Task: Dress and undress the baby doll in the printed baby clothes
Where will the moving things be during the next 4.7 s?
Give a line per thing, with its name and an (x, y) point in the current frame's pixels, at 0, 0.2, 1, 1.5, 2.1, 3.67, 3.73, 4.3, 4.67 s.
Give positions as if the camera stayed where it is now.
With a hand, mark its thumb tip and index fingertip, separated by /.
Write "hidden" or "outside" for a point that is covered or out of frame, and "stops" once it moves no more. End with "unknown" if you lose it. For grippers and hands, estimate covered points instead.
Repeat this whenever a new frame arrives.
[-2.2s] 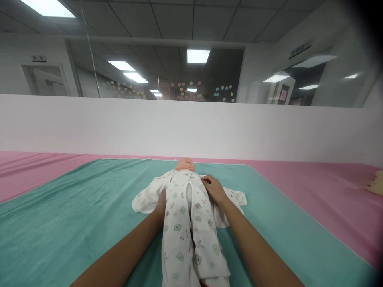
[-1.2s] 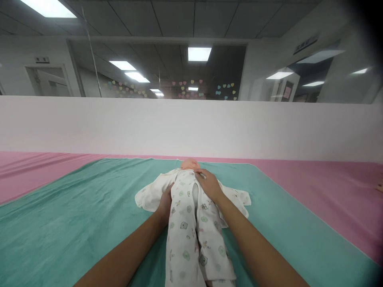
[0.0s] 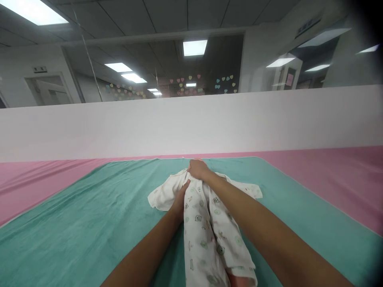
baby doll: (199, 193) (200, 195) (210, 198) stops
printed baby pants: (209, 223) (209, 226) (217, 226) (219, 225) (222, 225) (220, 236) (219, 235) (219, 231) (217, 231)
left hand: (191, 181)/(197, 182) (191, 180)/(198, 182) outside outside outside/(220, 285) outside outside outside outside
right hand: (188, 170)/(190, 170) (190, 167)/(191, 168) (234, 260)/(239, 264) outside outside (241, 265)/(265, 275) (245, 278)/(266, 277) outside/(263, 282) outside

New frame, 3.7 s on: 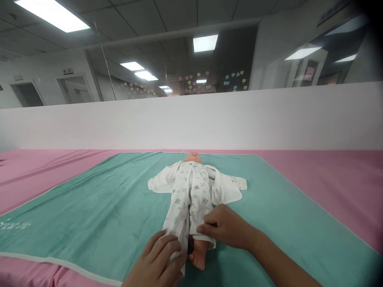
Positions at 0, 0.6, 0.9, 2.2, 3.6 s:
left hand: (178, 264)/(184, 259) (185, 267)/(189, 271) (188, 273)/(193, 275) (203, 264)/(201, 249) unknown
right hand: (199, 232)/(218, 235) (202, 246)/(217, 240) (207, 253)/(215, 246) (216, 266)/(221, 271) (212, 263)/(214, 264)

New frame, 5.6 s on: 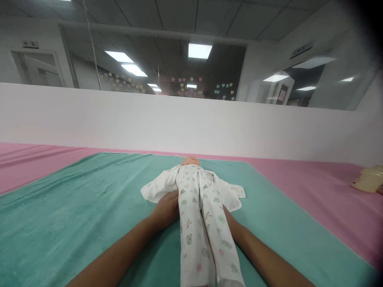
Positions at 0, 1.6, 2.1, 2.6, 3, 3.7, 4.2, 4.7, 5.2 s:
printed baby shirt: (194, 187) (196, 190) (198, 190) (195, 192) (197, 193) (200, 192) (194, 193) stops
left hand: (185, 203)/(190, 202) (183, 228)/(190, 226) (181, 238)/(184, 243) (157, 185)/(154, 184) (161, 180)/(158, 186) (193, 205)/(194, 211) (184, 176)/(180, 172) (186, 166)/(183, 170) (191, 164)/(192, 165)
right hand: (206, 211)/(202, 206) (222, 222)/(217, 232) (223, 227)/(223, 237) (235, 194)/(239, 200) (240, 188)/(239, 190) (205, 223)/(202, 227) (200, 175)/(203, 181) (198, 165)/(198, 171) (196, 163)/(197, 168)

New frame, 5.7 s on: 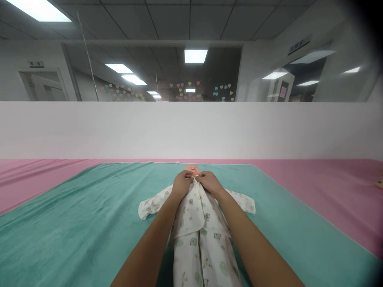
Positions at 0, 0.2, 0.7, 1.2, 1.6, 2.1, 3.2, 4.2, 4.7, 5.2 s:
left hand: (192, 179)/(194, 175) (192, 178)/(192, 177) (190, 179)/(194, 178) (191, 178)/(193, 178) (191, 179)/(194, 176) (190, 179)/(192, 178) (189, 180)/(195, 180) (193, 191)/(193, 191) (195, 186)/(194, 192) (195, 187)/(198, 189)
right hand: (197, 177)/(198, 181) (198, 175)/(196, 179) (198, 175)/(196, 178) (197, 176)/(194, 178) (197, 176)/(194, 177) (193, 180)/(195, 178) (196, 183)/(197, 183) (201, 188)/(198, 191) (201, 188)/(199, 192) (201, 189)/(197, 189)

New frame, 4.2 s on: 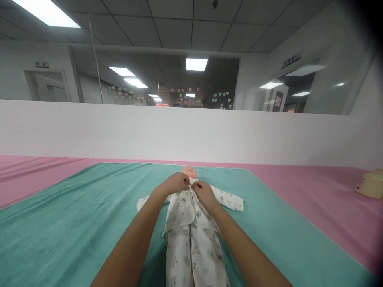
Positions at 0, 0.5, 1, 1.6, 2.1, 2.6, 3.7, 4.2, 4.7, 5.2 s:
left hand: (188, 188)/(187, 188) (189, 184)/(189, 189) (189, 185)/(192, 187) (186, 187)/(187, 191) (185, 188)/(186, 191) (187, 185)/(189, 187) (187, 186)/(187, 189) (188, 188)/(187, 194) (189, 203)/(191, 203) (190, 205)/(190, 206)
right hand: (194, 186)/(192, 189) (195, 186)/(193, 189) (195, 186)/(192, 187) (194, 189)/(193, 187) (194, 188)/(193, 188) (193, 186)/(192, 186) (196, 190)/(192, 191) (193, 198)/(197, 200) (194, 207)/(195, 206) (197, 209)/(196, 208)

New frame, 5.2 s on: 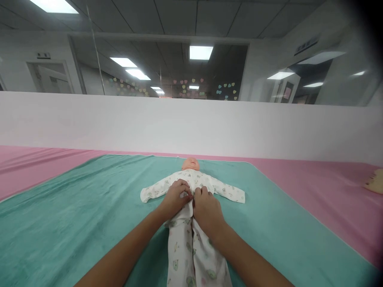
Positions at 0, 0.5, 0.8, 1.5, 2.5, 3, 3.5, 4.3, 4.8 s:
right hand: (198, 200)/(197, 198) (199, 195)/(199, 196) (199, 193)/(199, 199) (197, 194)/(195, 196) (195, 197)/(195, 193) (196, 200)/(193, 194) (196, 197)/(196, 194) (197, 196)/(195, 192) (202, 192)/(200, 191)

